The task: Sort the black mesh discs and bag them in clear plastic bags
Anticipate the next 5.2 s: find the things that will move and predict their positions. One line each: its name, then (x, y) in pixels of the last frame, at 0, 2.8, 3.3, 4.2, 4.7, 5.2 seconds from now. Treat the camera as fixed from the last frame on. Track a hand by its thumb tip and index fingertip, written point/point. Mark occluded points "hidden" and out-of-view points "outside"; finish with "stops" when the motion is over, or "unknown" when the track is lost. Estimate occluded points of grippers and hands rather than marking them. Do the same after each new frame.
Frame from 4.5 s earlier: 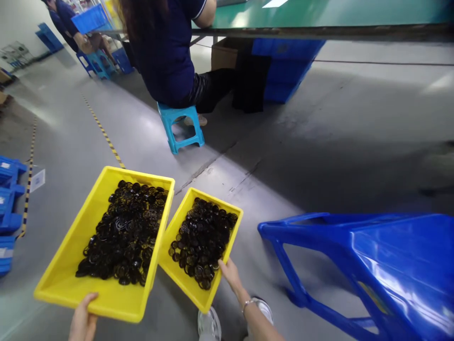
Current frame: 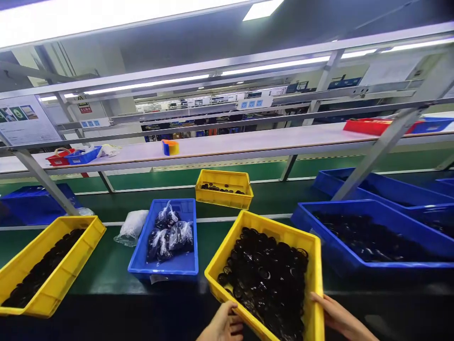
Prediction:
yellow bin of black discs: (266, 279) (288, 260) (283, 256) (275, 248) stops
right hand: (296, 287)/(298, 290) (266, 276)/(267, 282) unknown

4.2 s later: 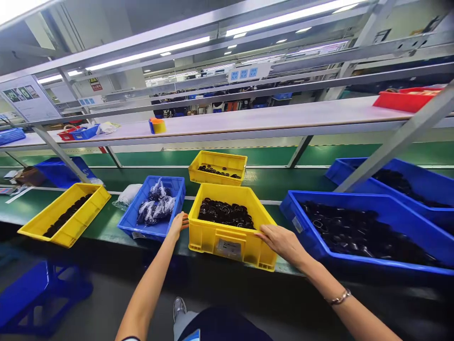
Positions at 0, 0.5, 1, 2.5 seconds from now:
left hand: (184, 211)/(188, 215) (179, 233)/(183, 235) (180, 235)/(183, 236) (178, 242)/(180, 243)
right hand: (258, 232)/(264, 237) (252, 227)/(259, 231) stops

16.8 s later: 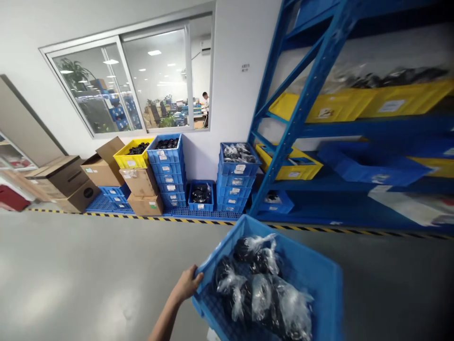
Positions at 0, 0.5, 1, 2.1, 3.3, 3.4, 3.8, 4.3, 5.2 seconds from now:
blue bin of bagged discs: (268, 289) (247, 230) (246, 222) (281, 226) (224, 194) (223, 192) (226, 189) (232, 193) (237, 192)
knotted clear bag of black discs: (255, 254) (234, 214) (228, 204) (256, 198) (219, 180) (218, 177) (222, 171) stops
clear bag of black discs: (292, 311) (261, 233) (255, 217) (290, 217) (229, 188) (228, 186) (231, 183) (241, 189) (246, 174)
left hand: (202, 276)/(202, 278) (212, 250)/(212, 250) (218, 240)/(218, 240) (244, 234)/(245, 234) (199, 201)/(202, 201) (198, 198)/(201, 199) (199, 194)/(202, 195) (204, 197)/(207, 199) (205, 196)/(208, 197)

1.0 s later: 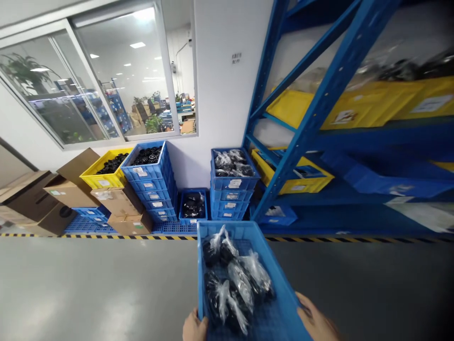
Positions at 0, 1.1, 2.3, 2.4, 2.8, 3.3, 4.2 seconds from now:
blue bin of bagged discs: (245, 282) (297, 301) (213, 238) (211, 235) (215, 231) (223, 236) (230, 237)
knotted clear bag of black discs: (219, 248) (257, 245) (207, 207) (206, 203) (210, 196) stops
clear bag of black discs: (257, 275) (310, 287) (220, 228) (218, 224) (222, 221) (236, 225) (241, 209)
left hand: (206, 318)/(207, 312) (243, 325)/(244, 318) (179, 250)/(183, 247) (177, 245)/(182, 243) (179, 240)/(184, 239) (186, 244)/(191, 245) (186, 243)/(191, 242)
right hand: (299, 307)/(295, 299) (335, 330)/(327, 317) (211, 200)/(215, 201) (211, 196)/(215, 197) (218, 190)/(217, 192) (236, 218)/(243, 205) (252, 202)/(249, 199)

